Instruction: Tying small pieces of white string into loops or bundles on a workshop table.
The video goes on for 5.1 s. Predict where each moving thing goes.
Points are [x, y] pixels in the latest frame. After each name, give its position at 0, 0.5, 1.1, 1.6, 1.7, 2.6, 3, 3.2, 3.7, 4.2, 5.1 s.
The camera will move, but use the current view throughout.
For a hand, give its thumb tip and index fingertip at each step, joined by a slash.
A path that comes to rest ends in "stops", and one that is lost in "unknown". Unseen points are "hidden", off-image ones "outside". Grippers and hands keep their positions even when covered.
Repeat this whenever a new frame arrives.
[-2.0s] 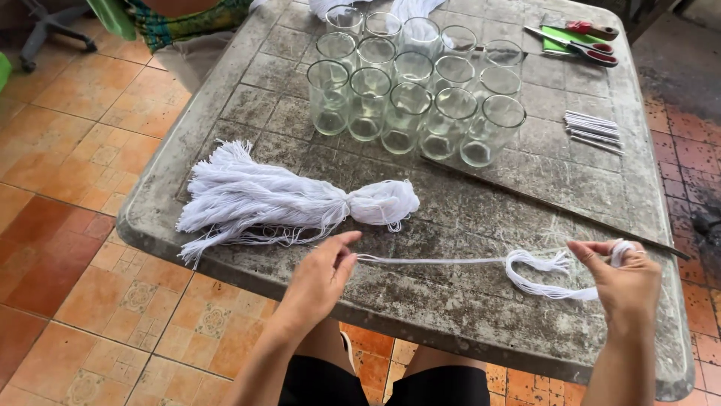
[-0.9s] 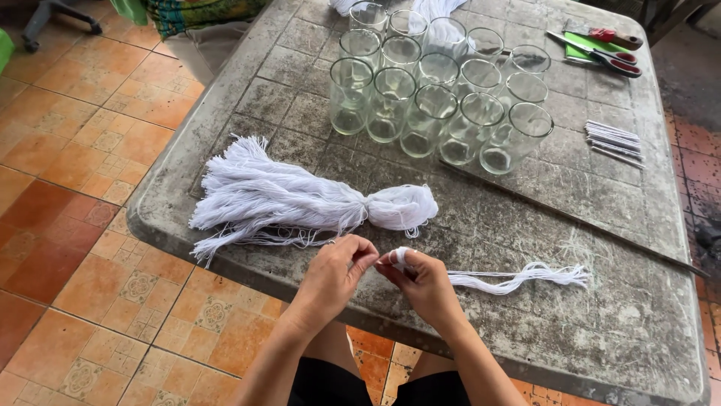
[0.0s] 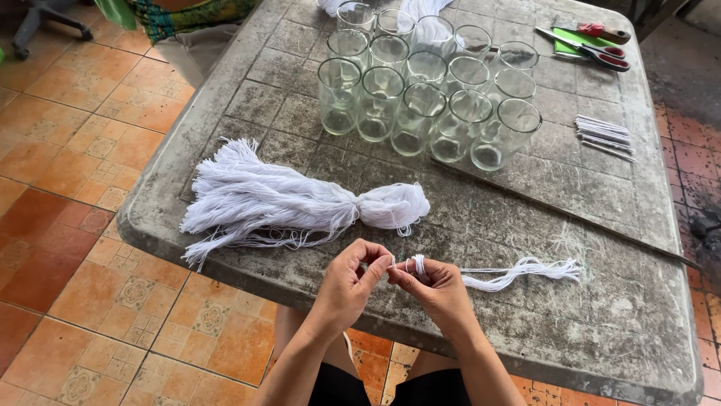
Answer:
small bundle of knotted white strings: [489, 284] [491, 284] [512, 296] [522, 292] [522, 289] [496, 281] [482, 298] [476, 301] [467, 302] [461, 307] [460, 311]
white string piece: [479, 270] [481, 270] [383, 250] [417, 285] [353, 281] [379, 275] [377, 274] [388, 269] [464, 250] [458, 254] [427, 293]
left hand: [389, 257]/[391, 265] [401, 265]/[404, 262] [256, 209]/[256, 208] [440, 259]/[446, 237] [470, 267]/[476, 247] [450, 260]/[452, 259] [464, 268]/[467, 262] [465, 263]/[461, 253] [465, 257]/[457, 251] [453, 266]/[458, 252] [435, 249]/[435, 251]
right hand: [393, 274]/[389, 276] [394, 277]/[392, 281] [517, 290]/[515, 299] [508, 265]/[505, 270] [499, 266]/[499, 264] [466, 263]/[462, 257] [477, 272]/[477, 267] [473, 263]/[463, 255] [468, 251]/[466, 245] [464, 260]/[454, 252] [456, 255]/[432, 247]

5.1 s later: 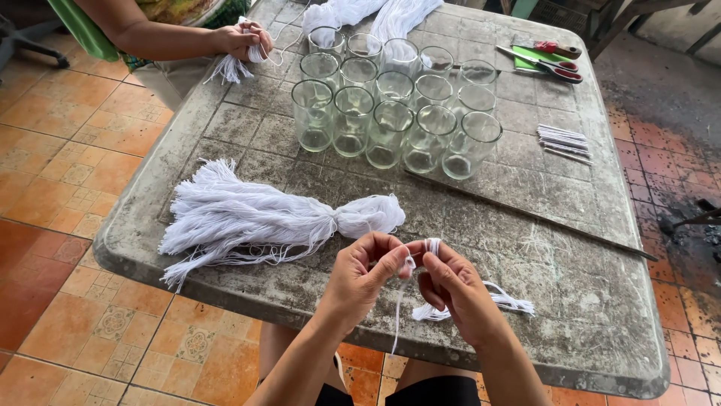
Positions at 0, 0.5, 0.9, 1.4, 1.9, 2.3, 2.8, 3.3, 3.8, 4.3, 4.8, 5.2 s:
small bundle of knotted white strings: [431, 311] [427, 311] [427, 310] [427, 307] [426, 307] [437, 302] [423, 298] [412, 291] [431, 298] [430, 297] [447, 277] [463, 259]
white string piece: [400, 295] [409, 295] [416, 306] [433, 316] [427, 314] [429, 314] [414, 310] [420, 316] [419, 316] [409, 319] [412, 273] hidden
left hand: [404, 252]/[405, 255] [389, 244]/[386, 249] [389, 246]/[388, 251] [392, 247]/[388, 254] [386, 241]/[386, 248] [408, 255]/[401, 255] [403, 247]/[397, 249] [414, 248]/[391, 255] [428, 254]/[427, 249] [426, 269]/[426, 263] [390, 270]/[375, 226] [359, 266]/[380, 258]
right hand: [425, 257]/[404, 252] [420, 250]/[400, 255] [405, 265]/[404, 270] [405, 268]/[400, 263] [408, 264]/[403, 267] [398, 263]/[399, 249] [412, 251]/[390, 238] [418, 249]/[407, 262] [446, 234]/[426, 224] [455, 226]/[437, 211] [491, 232]/[476, 208] [582, 215]/[592, 235]

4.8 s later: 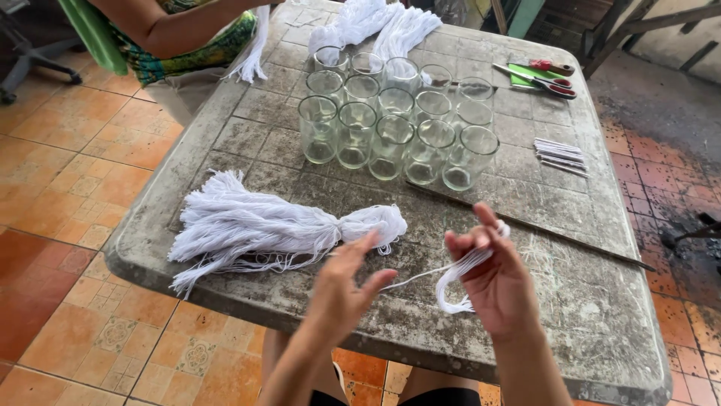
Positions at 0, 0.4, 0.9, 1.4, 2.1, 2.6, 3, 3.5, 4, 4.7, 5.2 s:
small bundle of knotted white strings: [451, 280] [466, 263] [486, 272] [482, 272] [495, 305] [535, 304] [519, 284] [480, 292] [471, 294] [461, 285] [461, 285]
white string piece: hidden hidden hidden hidden [452, 254] [490, 277] [429, 274] [434, 269] [428, 269] stops
left hand: [396, 273]/[381, 232] [365, 270]/[385, 262] [362, 224]/[362, 224] [401, 222]/[392, 223] [344, 237]/[343, 205] [461, 281]/[464, 287] [344, 259]/[349, 247] [347, 280]/[340, 275] [319, 285]/[313, 285] [322, 286]/[315, 285] [315, 279]/[308, 280]
right hand: [492, 236]/[477, 214] [579, 221]/[589, 240] [388, 239]/[381, 223] [368, 250]/[381, 247] [534, 280]/[537, 279] [606, 266]/[609, 270] [530, 269]/[530, 273] [361, 292]/[364, 270] [359, 284]/[365, 282] [337, 287]/[343, 273] [342, 286]/[347, 282]

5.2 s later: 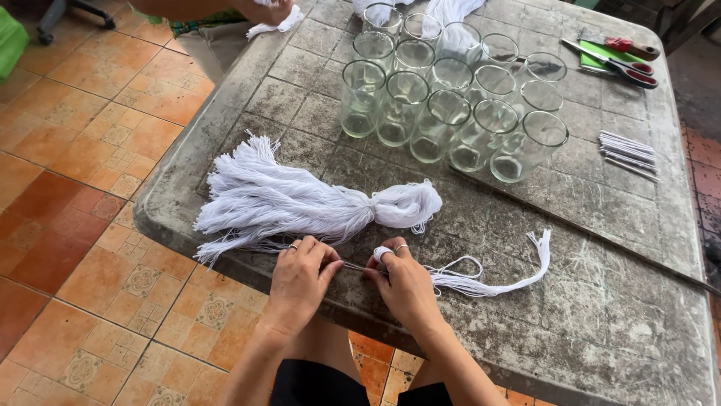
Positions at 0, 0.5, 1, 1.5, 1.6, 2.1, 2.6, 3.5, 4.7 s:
small bundle of knotted white strings: [498, 289] [498, 293] [519, 288] [521, 289] [520, 289] [520, 287] [520, 288] [487, 309] [512, 308]
white string piece: [460, 266] [461, 268] [474, 268] [475, 269] [475, 268] [474, 267] [474, 267] [407, 256] [425, 250]
left hand: [341, 262]/[334, 262] [348, 264]/[340, 264] [374, 253]/[378, 233] [410, 271]/[405, 278] [408, 269]/[405, 275] [404, 266]/[398, 274] [405, 268]/[399, 275] [311, 236]/[306, 240] [311, 236]/[306, 240]
right hand: [368, 272]/[374, 269] [363, 279]/[368, 264] [405, 278]/[400, 268] [414, 279]/[408, 278] [413, 278]/[409, 278] [411, 280]/[407, 281] [412, 281]/[408, 281] [497, 276]/[492, 275] [555, 257]/[567, 272]

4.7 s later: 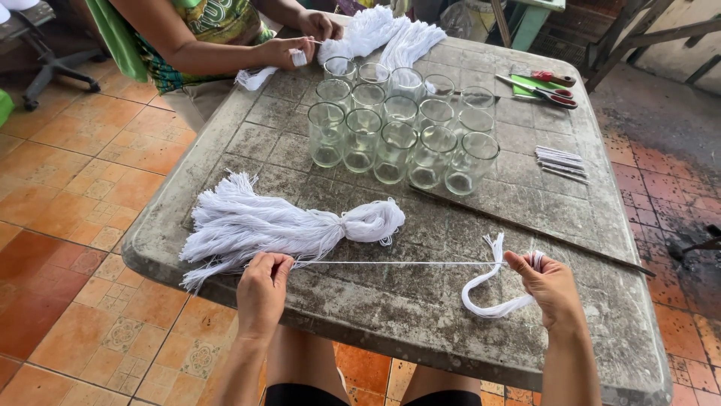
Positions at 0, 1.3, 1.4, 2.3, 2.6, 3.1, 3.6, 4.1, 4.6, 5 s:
small bundle of knotted white strings: [479, 309] [445, 295] [444, 295] [439, 255] [443, 250] [443, 254] [437, 305] [484, 284] stops
white string piece: [394, 263] [384, 273] [382, 271] [402, 305] [403, 304] [395, 303] [395, 320] [395, 314] [397, 307] [395, 308]
left hand: [290, 260]/[286, 264] [410, 268]/[413, 261] [407, 265]/[410, 260] [406, 263]/[408, 265] [407, 264]/[408, 264] [403, 270]/[405, 258] [406, 267]/[400, 266] [399, 266]/[399, 266] [392, 264]/[391, 268] [388, 268]/[377, 264]
right hand: [508, 257]/[520, 270] [422, 255]/[423, 257] [423, 252]/[418, 253] [415, 270]/[420, 268] [414, 272]/[412, 254] [410, 269]/[410, 266] [414, 260]/[414, 272] [407, 271]/[405, 262] [419, 261]/[407, 268] [417, 260]/[397, 265]

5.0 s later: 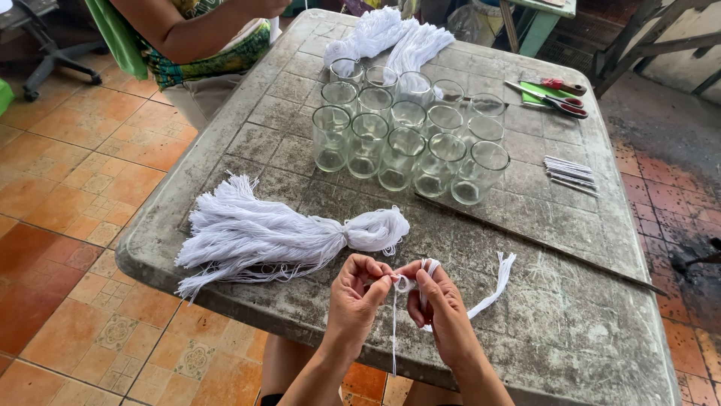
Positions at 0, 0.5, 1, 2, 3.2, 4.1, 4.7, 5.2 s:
white string piece: [394, 321] [403, 329] [401, 325] [407, 328] [396, 319] stops
left hand: [389, 279]/[377, 275] [382, 286]/[378, 274] [386, 274]/[379, 263] [394, 276]/[391, 270] [390, 282]/[390, 278] [396, 278]/[404, 269] [396, 293]/[394, 259] [393, 279]/[398, 275]
right hand: [419, 273]/[398, 276] [404, 288]/[405, 293] [414, 288]/[403, 293] [409, 296]/[404, 297] [408, 284]/[414, 282] [416, 283]/[416, 282] [412, 283]/[409, 282] [404, 289]/[403, 292]

